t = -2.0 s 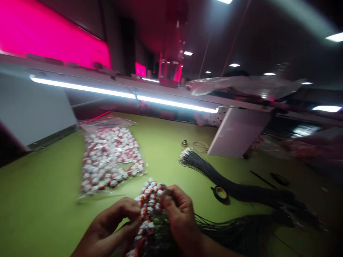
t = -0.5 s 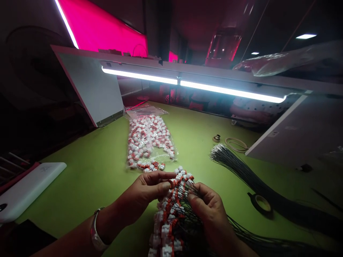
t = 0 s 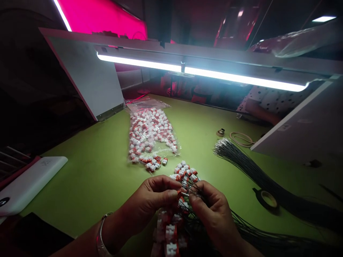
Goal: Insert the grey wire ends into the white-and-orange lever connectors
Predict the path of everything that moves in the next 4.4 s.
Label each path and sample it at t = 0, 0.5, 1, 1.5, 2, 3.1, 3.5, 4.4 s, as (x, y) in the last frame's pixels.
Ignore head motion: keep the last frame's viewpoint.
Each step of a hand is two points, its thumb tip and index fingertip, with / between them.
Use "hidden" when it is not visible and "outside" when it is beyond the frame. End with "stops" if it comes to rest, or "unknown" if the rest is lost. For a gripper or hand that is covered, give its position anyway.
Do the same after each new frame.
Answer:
white-and-orange lever connector: (178, 193) (180, 196) (179, 197) (183, 202) (182, 200) hidden hidden hidden
white-and-orange lever connector: hidden hidden hidden hidden hidden (160, 172) (173, 179) (176, 193)
left hand: (181, 195)/(179, 189) (182, 197)/(179, 191) (181, 199)/(178, 191) (183, 208)/(180, 202) (182, 206)/(177, 199) (162, 172)/(161, 170) (172, 183)/(173, 175) (178, 189)/(176, 191)
right hand: (189, 195)/(192, 202) (189, 196)/(194, 208) (189, 193)/(194, 209) (186, 193)/(191, 208) (187, 198)/(190, 210) (193, 188)/(195, 193) (190, 189)/(194, 201) (185, 198)/(186, 210)

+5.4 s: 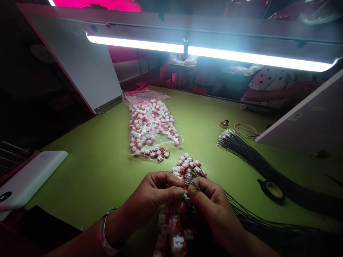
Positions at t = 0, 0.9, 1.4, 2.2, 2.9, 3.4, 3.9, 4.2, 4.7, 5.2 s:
white-and-orange lever connector: hidden hidden hidden (165, 157) (182, 184) (183, 188) (188, 196) stops
left hand: (187, 193)/(181, 190) (190, 199)/(183, 197) (189, 196)/(182, 198) (167, 162)/(165, 163) (183, 186)/(185, 181) (183, 187)/(187, 184) (186, 198)/(189, 194) stops
right hand: (186, 188)/(191, 200) (189, 191)/(191, 204) (189, 193)/(190, 206) (196, 181)/(194, 184) (192, 185)/(192, 193) (193, 185)/(198, 199) (189, 187)/(191, 198) (187, 189)/(190, 198) (188, 190)/(191, 202) (190, 189)/(191, 202)

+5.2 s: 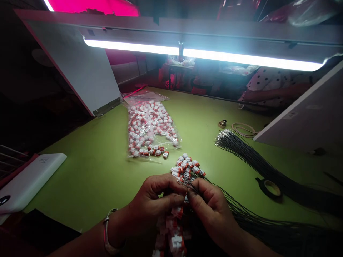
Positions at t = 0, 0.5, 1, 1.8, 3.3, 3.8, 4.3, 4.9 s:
white-and-orange lever connector: hidden hidden (164, 156) (180, 179) (186, 192) (190, 198) (188, 197) hidden
left hand: (185, 199)/(187, 196) (184, 198)/(183, 197) (169, 160)/(167, 158) (183, 182)/(181, 173) (186, 201)/(185, 194) (187, 208)/(188, 204) (188, 207)/(184, 197) (162, 156)/(163, 153)
right hand: (188, 189)/(190, 201) (188, 191)/(187, 200) (194, 181)/(193, 190) (194, 182)/(201, 192) (190, 188)/(199, 202) (188, 189)/(198, 202) (190, 192)/(195, 206) (198, 179)/(196, 185)

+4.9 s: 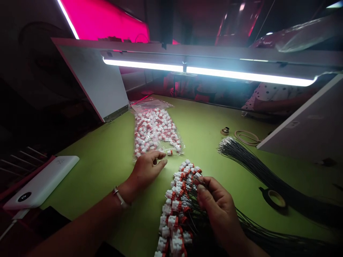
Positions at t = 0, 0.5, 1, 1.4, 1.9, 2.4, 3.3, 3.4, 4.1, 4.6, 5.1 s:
bundle of grey wires with connectors: (189, 208) (190, 208) (191, 210) (191, 210) (191, 210) (191, 210) (190, 211) (190, 210) (195, 197) (194, 204) (189, 208)
white-and-orange lever connector: hidden (169, 161) (183, 186) (184, 190) (184, 191) (186, 192) (189, 199) (191, 200) (189, 198) (189, 196) hidden
left hand: (166, 161)/(167, 159) (171, 162)/(172, 157) (184, 186)/(184, 182) (187, 194)/(188, 182) (186, 189)/(186, 186) (186, 195)/(183, 188) (187, 206)/(187, 199) (187, 208)/(188, 202) unknown
right hand: (199, 185)/(198, 190) (198, 186)/(199, 194) (195, 188)/(200, 200) (195, 189)/(200, 201) (195, 194)/(201, 207) (193, 196)/(200, 207) (192, 197)/(199, 210) (193, 197)/(199, 209) (187, 197)/(193, 206) (196, 190)/(196, 201) (195, 189)/(188, 192)

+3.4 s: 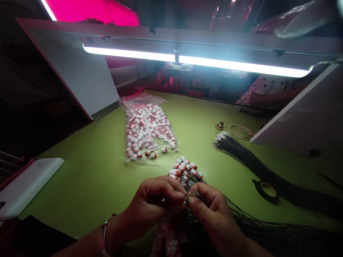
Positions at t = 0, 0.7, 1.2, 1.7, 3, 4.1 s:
bundle of grey wires with connectors: (185, 210) (190, 195) (189, 203) (184, 207) (186, 209) (185, 210)
white-and-orange lever connector: hidden hidden hidden hidden (177, 190) (183, 200)
right hand: (187, 196)/(194, 208) (182, 195)/(188, 204) (191, 188)/(191, 200) (189, 188)/(183, 191) (190, 194)/(192, 204) (189, 201)/(192, 211)

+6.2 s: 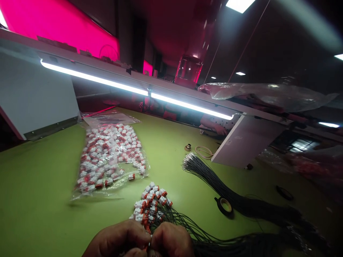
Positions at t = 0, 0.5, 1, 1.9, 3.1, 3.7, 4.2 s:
bundle of grey wires with connectors: hidden (158, 225) (158, 234) (159, 250) outside stops
white-and-orange lever connector: hidden hidden hidden hidden (152, 238) (154, 244) (162, 253)

